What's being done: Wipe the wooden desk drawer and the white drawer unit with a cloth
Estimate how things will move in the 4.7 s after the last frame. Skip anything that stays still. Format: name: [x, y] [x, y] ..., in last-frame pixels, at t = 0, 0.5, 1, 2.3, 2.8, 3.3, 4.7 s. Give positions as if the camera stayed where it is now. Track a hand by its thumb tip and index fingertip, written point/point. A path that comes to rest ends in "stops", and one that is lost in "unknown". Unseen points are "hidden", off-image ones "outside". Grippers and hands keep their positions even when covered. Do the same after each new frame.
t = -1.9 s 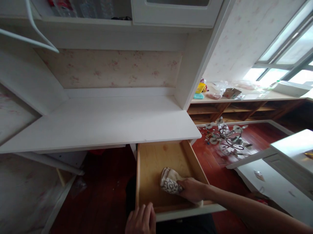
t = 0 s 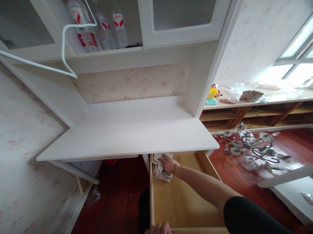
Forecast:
cream patterned cloth: [161, 168] [195, 167] hidden [158, 172] [154, 163] [149, 213] [237, 205]
right hand: [165, 169]/[162, 171] [199, 170]/[195, 171] unknown

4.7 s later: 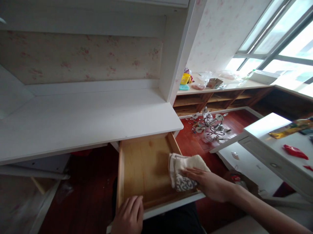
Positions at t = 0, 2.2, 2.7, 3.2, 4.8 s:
cream patterned cloth: [187, 172] [119, 181] [184, 159] [205, 159] [163, 142]
wooden drawer with white front: [151, 174] [150, 157] [148, 161] [149, 155] [142, 136]
right hand: [199, 185]/[181, 173] [117, 199]/[112, 189] [196, 171]/[189, 160] [211, 158]/[211, 156] [160, 138]/[160, 135]

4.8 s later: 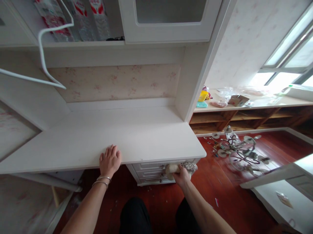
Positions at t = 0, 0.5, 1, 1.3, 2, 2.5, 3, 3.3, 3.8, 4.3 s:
cream patterned cloth: [180, 169] [174, 166] [139, 172] [166, 173] [167, 168] [142, 173] [185, 168] [170, 168] [147, 174] [183, 165]
right hand: [177, 163]/[177, 160] [168, 162]/[170, 159] [137, 169]/[138, 166] [163, 169]/[164, 167] [163, 166]/[165, 162] [142, 172]/[143, 169] [181, 166]/[183, 163] [167, 167]/[168, 162] [145, 172]/[145, 170] [180, 165]/[182, 161]

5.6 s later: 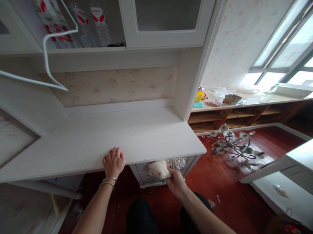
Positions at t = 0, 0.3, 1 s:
cream patterned cloth: [166, 168] [139, 174] hidden
right hand: [166, 166]/[165, 162] [141, 173]/[139, 170] unknown

